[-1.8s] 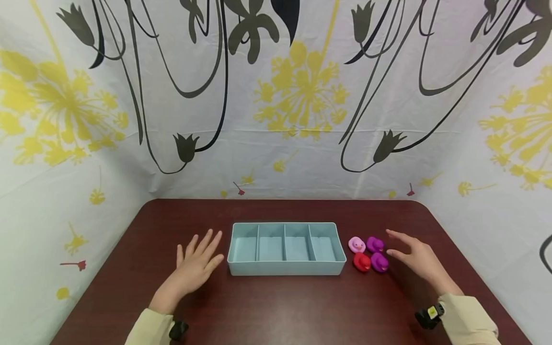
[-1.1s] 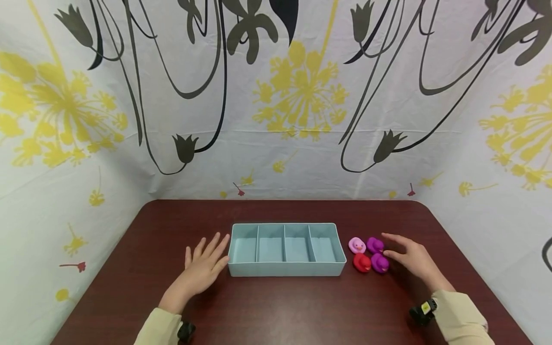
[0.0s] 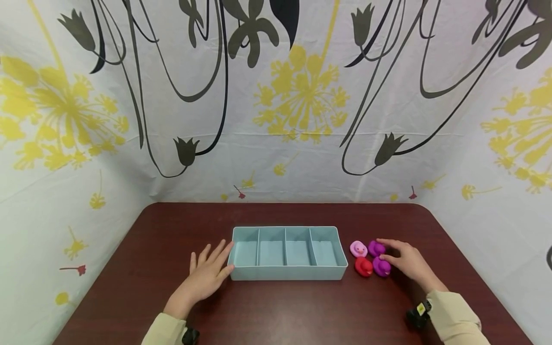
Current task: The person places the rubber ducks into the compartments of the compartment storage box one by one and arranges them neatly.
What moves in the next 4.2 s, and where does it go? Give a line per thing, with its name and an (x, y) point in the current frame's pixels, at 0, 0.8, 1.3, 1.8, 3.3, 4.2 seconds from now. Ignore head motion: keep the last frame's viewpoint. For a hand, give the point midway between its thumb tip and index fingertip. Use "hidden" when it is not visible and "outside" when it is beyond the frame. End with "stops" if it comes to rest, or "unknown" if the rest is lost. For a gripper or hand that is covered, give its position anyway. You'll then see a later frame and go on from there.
purple rubber duck: (377, 248) (377, 248) (380, 246) (379, 243) (340, 227) (312, 227)
right hand: (384, 249) (383, 249) (385, 246) (385, 242) (347, 228) (318, 228)

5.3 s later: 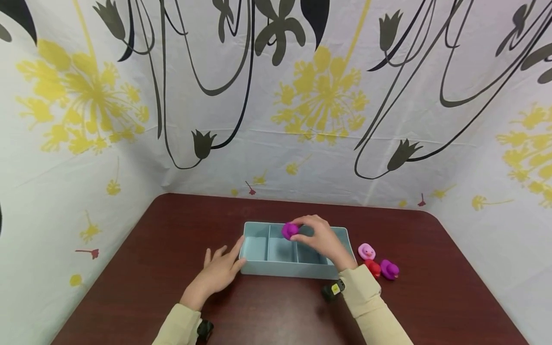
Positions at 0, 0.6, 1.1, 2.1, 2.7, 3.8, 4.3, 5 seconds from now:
purple rubber duck: (290, 231) (273, 232) (256, 237) (255, 247) stops
right hand: (295, 233) (278, 234) (260, 240) (258, 248) (258, 243) (297, 223) (327, 221) (357, 226)

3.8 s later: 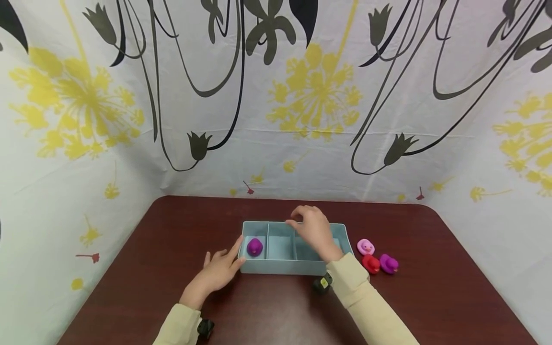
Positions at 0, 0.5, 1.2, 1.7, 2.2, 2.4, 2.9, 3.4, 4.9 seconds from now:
pink rubber duck: (366, 247) (366, 247) (366, 247) (366, 247) (364, 247) (365, 246) (363, 244) (359, 230) (291, 226)
right hand: (294, 221) (324, 218) (354, 223) (372, 236) (371, 246) (370, 246) (369, 244) (364, 232) (296, 228)

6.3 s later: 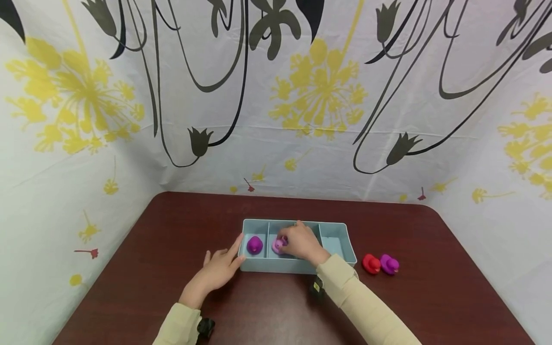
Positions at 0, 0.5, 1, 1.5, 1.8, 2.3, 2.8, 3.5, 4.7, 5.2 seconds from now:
purple rubber duck: (389, 265) (389, 265) (389, 265) (389, 265) (389, 265) (390, 263) (390, 263) (390, 255) (348, 232) (322, 235)
right hand: (283, 244) (301, 230) (342, 228) (370, 240) (383, 247) (393, 261) (396, 264) (396, 256) (355, 234) (328, 237)

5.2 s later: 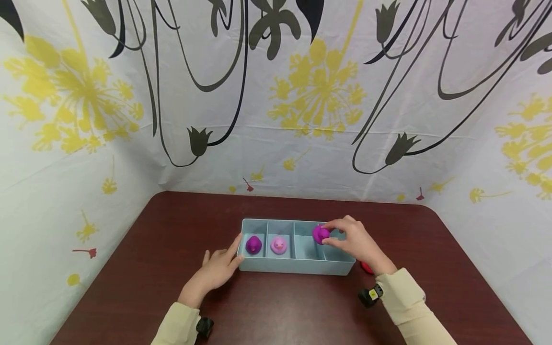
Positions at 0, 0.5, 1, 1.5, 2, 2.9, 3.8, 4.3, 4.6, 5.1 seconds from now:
purple rubber duck: (321, 235) (306, 243) stops
red rubber duck: (367, 266) (367, 266) (367, 266) (367, 266) (367, 266) (367, 266) (370, 263) (371, 250) (365, 241) (351, 235)
right hand: (327, 237) (311, 246) (309, 248) (307, 247) (319, 235) (361, 247) (373, 261) (375, 249) (370, 242) (355, 236)

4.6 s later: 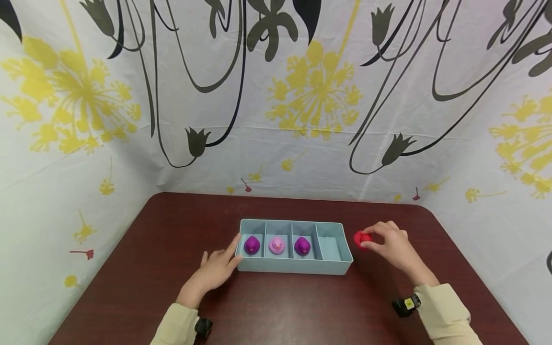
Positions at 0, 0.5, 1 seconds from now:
red rubber duck: (362, 240) (348, 234) (335, 240)
right hand: (368, 241) (352, 236) (338, 243)

